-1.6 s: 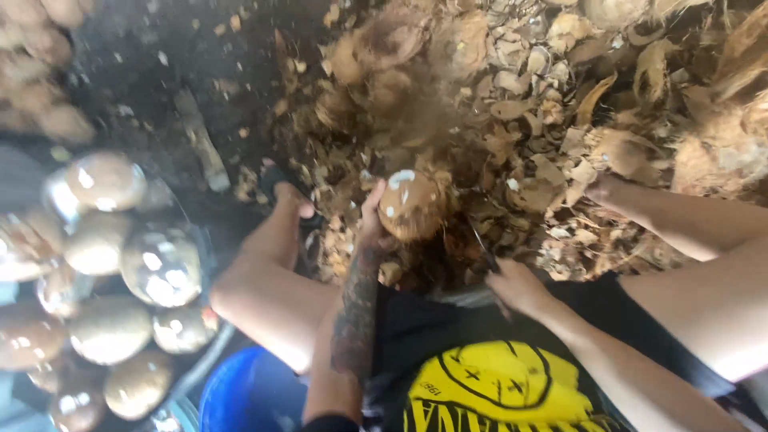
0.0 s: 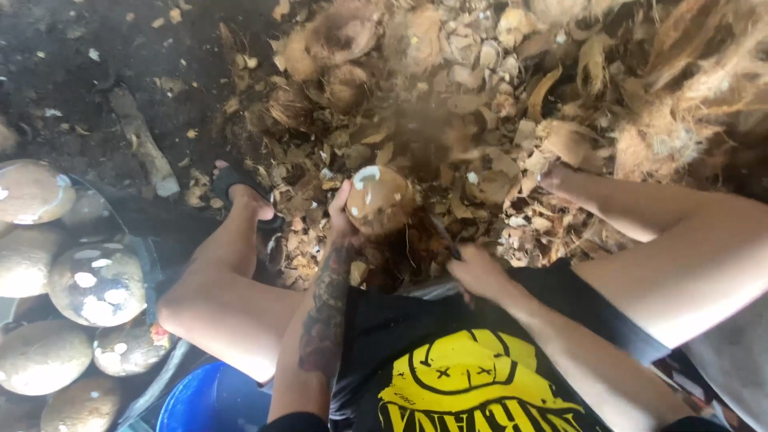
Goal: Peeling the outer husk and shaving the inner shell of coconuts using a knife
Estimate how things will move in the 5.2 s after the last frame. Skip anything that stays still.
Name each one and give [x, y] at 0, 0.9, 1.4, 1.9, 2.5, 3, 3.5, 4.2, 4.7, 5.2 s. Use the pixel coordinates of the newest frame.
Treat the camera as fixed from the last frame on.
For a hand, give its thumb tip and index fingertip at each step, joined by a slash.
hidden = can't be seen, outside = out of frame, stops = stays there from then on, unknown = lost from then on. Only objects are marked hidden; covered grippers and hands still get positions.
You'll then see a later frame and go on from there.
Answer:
curved dark knife: [443, 238] [565, 235] [498, 197] [462, 210] [507, 208] [435, 229] [434, 226] [451, 237] [438, 235] [432, 220]
left hand: [349, 176]/[375, 174] [364, 180]/[377, 174] [358, 180]/[381, 176] [354, 176]/[379, 179] [369, 184]/[372, 172] [370, 191]/[383, 160] [359, 180]/[375, 174] [368, 181]/[381, 168] [359, 175]/[371, 169] [367, 174]/[384, 167]
right hand: [451, 273]/[450, 273] [477, 266]/[473, 277] [474, 275]/[484, 273] [465, 280]/[464, 274] [470, 271]/[467, 284] [445, 287]/[453, 294] [447, 275]/[442, 275] [454, 277]/[455, 281] [442, 274]/[448, 260] [458, 261]/[460, 282]

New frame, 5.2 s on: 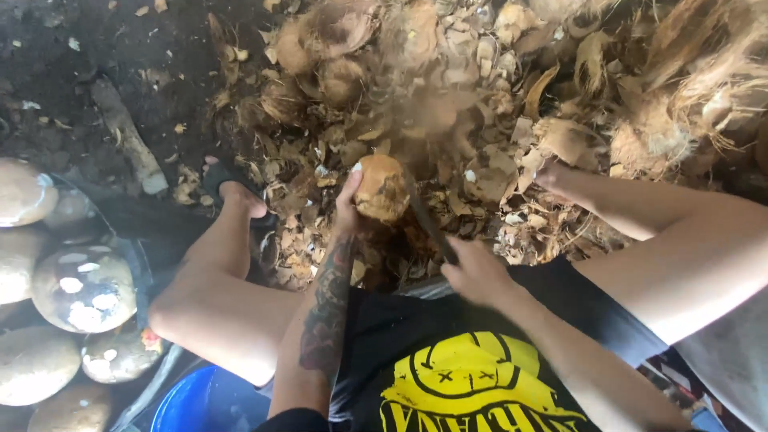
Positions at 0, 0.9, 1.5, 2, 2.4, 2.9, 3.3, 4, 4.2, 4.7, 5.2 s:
partly shelled brown coconut: [380, 187] [381, 187] [376, 200] [385, 202] [388, 202] [381, 187] [388, 200] [390, 188] [387, 189] [387, 196] [388, 203]
curved dark knife: [428, 222] [428, 229] [430, 232] [644, 326] [470, 219] [430, 227] [479, 196] [461, 217] [535, 179] [445, 222] [456, 238]
left hand: [362, 174]/[379, 167] [345, 170]/[370, 171] [354, 173]/[381, 180] [374, 189]/[382, 175] [352, 177]/[384, 174] [365, 180]/[371, 159] [364, 173]/[387, 173] [354, 177]/[382, 169] [358, 178]/[381, 169] stops
right hand: [454, 263]/[456, 284] [436, 291]/[438, 294] [466, 277]/[469, 273] [474, 281]/[479, 290] [462, 266]/[467, 271] [443, 281]/[442, 269] [457, 266]/[460, 273] [439, 276]/[447, 273] [466, 279]/[474, 273] [450, 286]/[453, 291] [454, 269]/[458, 279]

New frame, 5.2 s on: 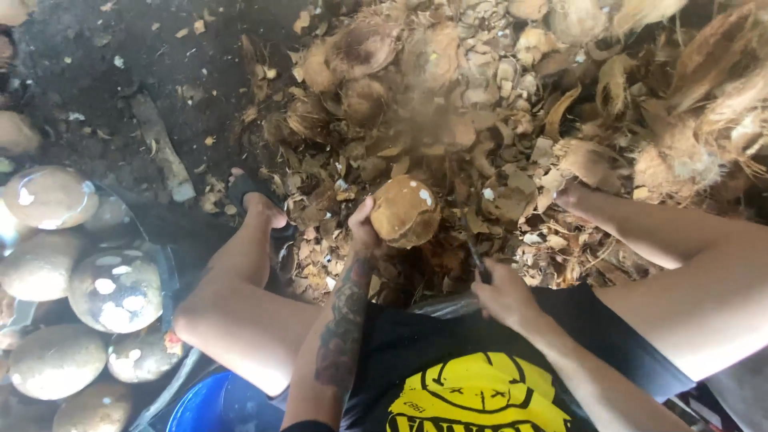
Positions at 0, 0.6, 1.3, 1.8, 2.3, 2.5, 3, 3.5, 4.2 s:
curved dark knife: [472, 248] [487, 238] [514, 218] [485, 226] [477, 245] [556, 227] [487, 217] [486, 234] [516, 212]
left hand: [378, 188]/[397, 179] [369, 186]/[396, 184] [376, 178]/[397, 179] [368, 181]/[394, 178] [377, 188]/[397, 178] [383, 184]/[400, 184] [392, 185]/[416, 184] [389, 187]/[407, 182] [370, 179]/[396, 182]
right hand: [469, 280]/[473, 290] [480, 274]/[484, 289] [488, 268]/[498, 290] [483, 281]/[480, 283] [476, 279]/[481, 298] [512, 280]/[493, 293] [480, 282]/[481, 283] [478, 276]/[483, 291] [478, 280]/[485, 302]

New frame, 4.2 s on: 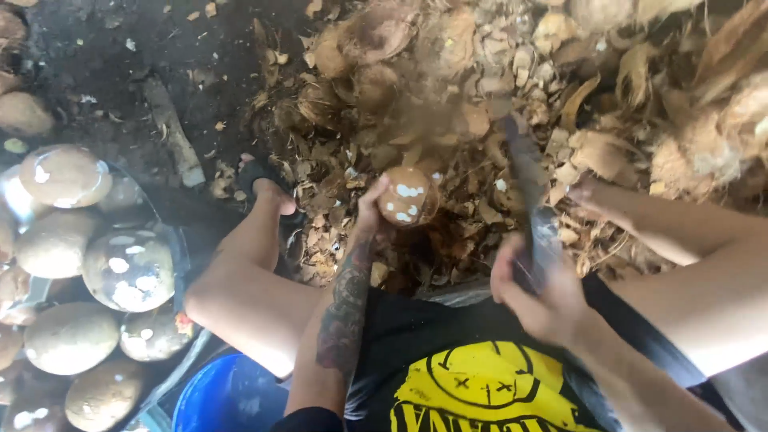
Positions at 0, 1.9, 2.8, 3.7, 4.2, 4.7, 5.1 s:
curved dark knife: [532, 204] [471, 247] [508, 210] [496, 234] [484, 238] [459, 225] [480, 235]
left hand: [381, 170]/[407, 174] [371, 164]/[399, 167] [378, 163]/[405, 171] [383, 162]/[412, 171] [388, 163]/[414, 172] [385, 169]/[404, 165] [382, 178]/[392, 158]
right hand: [490, 273]/[497, 294] [477, 283]/[477, 267] [492, 271]/[501, 275] [496, 280]/[497, 294] [486, 277]/[491, 293] [466, 278]/[466, 281] [465, 313]/[474, 331]

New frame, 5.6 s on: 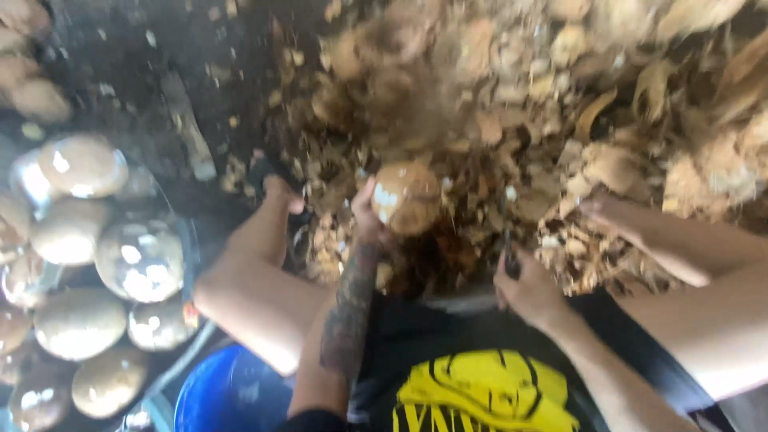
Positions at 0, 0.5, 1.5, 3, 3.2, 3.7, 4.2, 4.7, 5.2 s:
partly shelled brown coconut: [407, 199] [414, 202] [412, 200] [420, 198] [434, 207] [423, 213] [419, 200] [423, 191] [422, 202]
curved dark knife: [506, 234] [478, 250] [475, 254] [479, 249] [485, 244] [493, 249] [468, 236] [480, 245] [644, 389]
left hand: [372, 169]/[407, 170] [382, 170]/[411, 162] [387, 176]/[412, 179] [404, 174]/[427, 177] [413, 181]/[433, 183] [395, 181]/[423, 177] [396, 172]/[420, 174] [400, 168]/[419, 172] [400, 181]/[422, 181]
right hand: [497, 272]/[498, 290] [477, 288]/[479, 308] [476, 289]/[478, 296] [490, 282]/[488, 286] [487, 297]/[490, 312] [495, 289]/[495, 299] [491, 275]/[482, 280] [483, 285]/[487, 293] [562, 331]/[498, 337]

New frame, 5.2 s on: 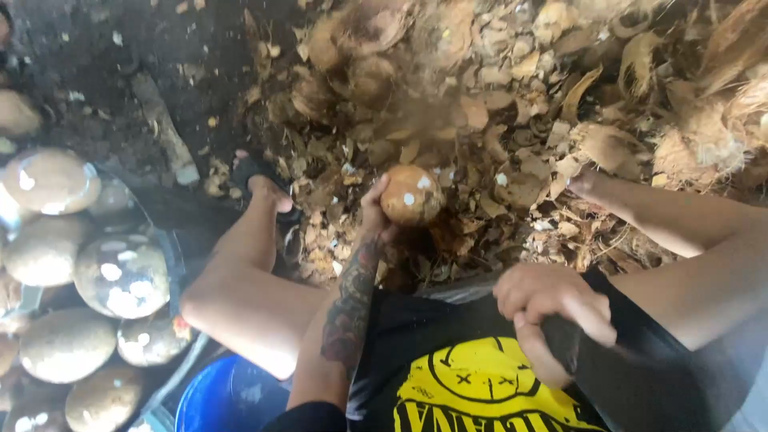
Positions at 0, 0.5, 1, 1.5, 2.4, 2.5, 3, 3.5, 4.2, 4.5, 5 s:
partly shelled brown coconut: [410, 196] [411, 197] [406, 196] [404, 194] [411, 189] [401, 193] [411, 205] [415, 205] [405, 208] [404, 196] [393, 193]
curved dark knife: [642, 372] [561, 214] [495, 216] [498, 227] [502, 199] [578, 212] [487, 235] [482, 232] [451, 235] [453, 241] [451, 229]
left hand: [386, 175]/[409, 174] [380, 173]/[408, 175] [376, 171]/[406, 168] [366, 172]/[396, 167] [365, 169]/[405, 165] [362, 173]/[401, 167] [375, 176]/[412, 170] [388, 177]/[410, 174] [379, 186]/[410, 181] [377, 203]/[397, 172] [367, 177]/[390, 162]
right hand: [558, 318]/[495, 329] [506, 286]/[507, 297] [486, 275]/[487, 281] [491, 271]/[491, 276] [470, 278]/[476, 273] [496, 297]/[506, 304] [480, 272]/[481, 283] [479, 276]/[482, 285] [473, 285]/[472, 289] [457, 319]/[465, 314] [465, 273]/[472, 290]

